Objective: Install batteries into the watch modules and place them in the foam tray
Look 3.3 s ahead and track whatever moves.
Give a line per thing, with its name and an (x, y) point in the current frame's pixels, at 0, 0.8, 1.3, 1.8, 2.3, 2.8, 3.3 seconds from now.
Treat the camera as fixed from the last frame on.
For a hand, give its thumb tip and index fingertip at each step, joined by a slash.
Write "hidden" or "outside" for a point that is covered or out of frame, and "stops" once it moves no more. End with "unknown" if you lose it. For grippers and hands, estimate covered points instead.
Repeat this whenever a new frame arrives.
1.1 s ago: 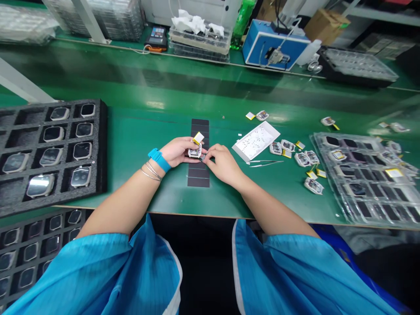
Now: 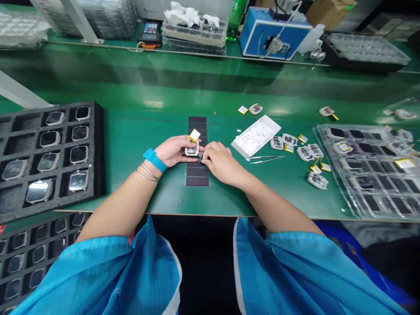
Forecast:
white watch module with battery: (192, 150) (199, 157) (198, 158) (198, 157) (202, 154) (201, 154) (201, 145)
left hand: (197, 145)/(200, 141) (205, 153)/(208, 149) (206, 153)/(206, 150) (205, 151)/(206, 149) (206, 153)/(211, 147) (203, 151)/(209, 144) (205, 147)/(208, 136)
right hand: (203, 160)/(204, 164) (204, 156)/(208, 155) (203, 157)/(211, 148) (203, 156)/(205, 155) (208, 140)/(208, 143) (203, 146)/(202, 150) (203, 151)/(200, 134)

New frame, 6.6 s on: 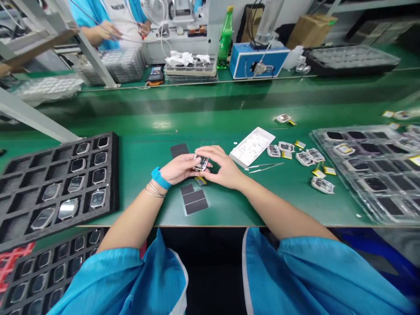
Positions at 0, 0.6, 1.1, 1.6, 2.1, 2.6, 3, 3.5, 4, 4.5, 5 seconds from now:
white watch module with battery: (201, 164) (201, 157) (202, 157) (201, 154) (202, 156) (203, 157) (196, 152) (205, 165) (204, 167) (182, 161) (191, 165)
left hand: (202, 159)/(208, 164) (204, 169)/(200, 152) (208, 170)/(198, 152) (202, 160)/(196, 145) (204, 163)/(198, 147) (205, 164)/(198, 148) (196, 157)/(189, 144) (205, 168)/(205, 155) (208, 165)/(207, 159) (186, 156)/(187, 154) (187, 158)/(189, 153)
right hand: (202, 170)/(194, 154) (204, 163)/(203, 164) (205, 162)/(202, 165) (234, 142)/(230, 145) (208, 157)/(206, 158) (205, 158)/(206, 159) (204, 163)/(204, 156) (209, 159)/(207, 156) (203, 157)/(201, 155) (195, 167)/(192, 168) (191, 164)/(191, 167)

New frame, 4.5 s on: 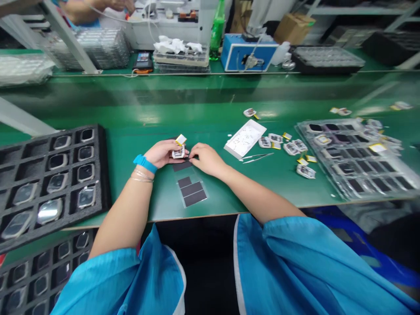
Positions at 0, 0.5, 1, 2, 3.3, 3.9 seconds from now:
white watch module with battery: (178, 151) (175, 154) (180, 155) (190, 158) (191, 155) (190, 150)
right hand: (189, 159)/(187, 161) (185, 157)/(185, 159) (186, 157)/(186, 161) (192, 155)/(199, 148) (194, 147)/(194, 149) (191, 155)/(190, 138)

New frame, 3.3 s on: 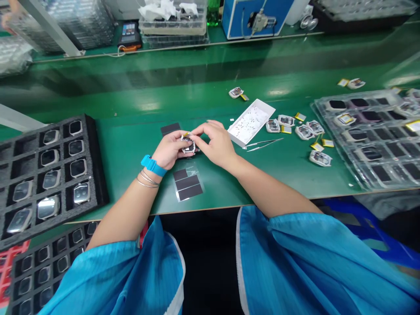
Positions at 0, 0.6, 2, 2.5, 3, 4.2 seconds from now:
white watch module with battery: (188, 145) (187, 139) outside (26, 164) (65, 157) (162, 139)
metal tweezers: (263, 144) (263, 144) (263, 144) (263, 144) (263, 144) (188, 139)
left hand: (193, 143)/(193, 136) (194, 138)/(192, 128) (26, 166)/outside unknown
right hand: (191, 135)/(191, 138) (188, 144)/(186, 125) (187, 135)/(190, 132) (221, 76)/(221, 76) (263, 140)/(259, 138) (181, 147)/(178, 137)

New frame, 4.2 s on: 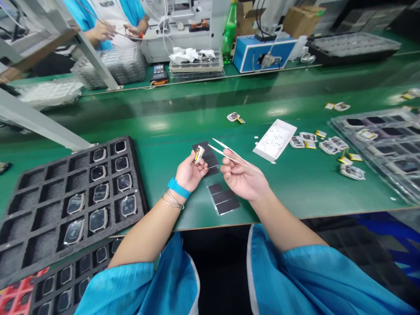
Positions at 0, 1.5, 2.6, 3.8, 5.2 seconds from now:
white watch module with battery: (199, 155) (209, 163) hidden hidden hidden
white watch module with battery: (233, 116) (233, 116) (233, 116) (208, 121) (218, 158)
metal tweezers: (233, 155) (229, 174) (251, 156) (244, 166) (244, 166)
left hand: (193, 150)/(203, 151) (204, 157)/(209, 163) (222, 174)/(217, 159) (219, 177)/(221, 161) (232, 160)/(214, 146)
right hand: (229, 162)/(225, 153) (214, 174)/(208, 174) (269, 155)/(270, 150) (205, 125)/(209, 116) (221, 164)/(222, 160)

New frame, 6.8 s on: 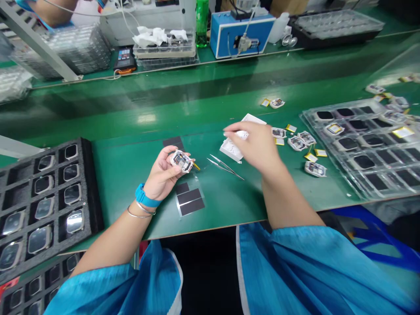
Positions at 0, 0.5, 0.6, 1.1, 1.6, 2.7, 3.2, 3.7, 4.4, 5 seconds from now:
white watch module with battery: (182, 162) (184, 164) (184, 163) (178, 159) (187, 172) (187, 173) (169, 160) (173, 162) (180, 169) (179, 171)
left hand: (184, 167)/(176, 151) (188, 172)/(178, 152) (189, 172)/(178, 153) (180, 165)/(173, 147) (187, 175)/(189, 159) (193, 168)/(193, 163) (171, 154)/(172, 152) (174, 156)/(175, 154) (184, 162)/(184, 159) (184, 164)/(185, 163)
right hand: (229, 134)/(225, 137) (194, 161)/(193, 164) (193, 162)/(192, 166) (188, 176)/(189, 162) (194, 168)/(190, 163) (182, 161)/(182, 157) (188, 164)/(187, 166) (186, 164)/(186, 166) (183, 167)/(189, 165) (183, 169)/(185, 167)

